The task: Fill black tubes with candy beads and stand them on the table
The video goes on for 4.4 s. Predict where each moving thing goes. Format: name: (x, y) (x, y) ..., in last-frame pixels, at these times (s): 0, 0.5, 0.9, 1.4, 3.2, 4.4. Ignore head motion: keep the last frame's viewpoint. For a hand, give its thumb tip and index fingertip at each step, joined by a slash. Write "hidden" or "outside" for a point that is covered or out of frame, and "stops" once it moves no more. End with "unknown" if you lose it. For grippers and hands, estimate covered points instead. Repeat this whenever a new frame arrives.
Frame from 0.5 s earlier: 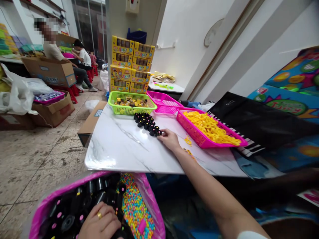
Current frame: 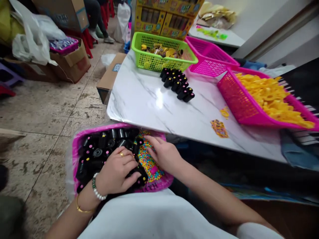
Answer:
black tube: (140, 142) (135, 151) (141, 152) (151, 153) hidden (191, 105)
right hand: (149, 148)/(144, 140) (140, 151)/(132, 147) (148, 149)/(148, 148) (152, 156)/(148, 150) unknown

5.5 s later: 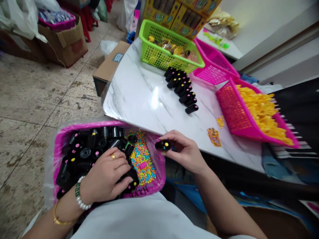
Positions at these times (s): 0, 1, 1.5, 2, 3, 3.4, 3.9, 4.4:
black tube: (162, 145) (186, 105) stops
black tube: hidden hidden (138, 142) (136, 152) (145, 157) (147, 153) (146, 163) (139, 166)
right hand: (161, 148)/(160, 139) (150, 142)/(145, 135) (134, 149)/(139, 146) (137, 154)/(134, 151) (150, 160)/(145, 158) (151, 157)/(145, 154) (148, 167)/(144, 156) (140, 173)/(139, 172)

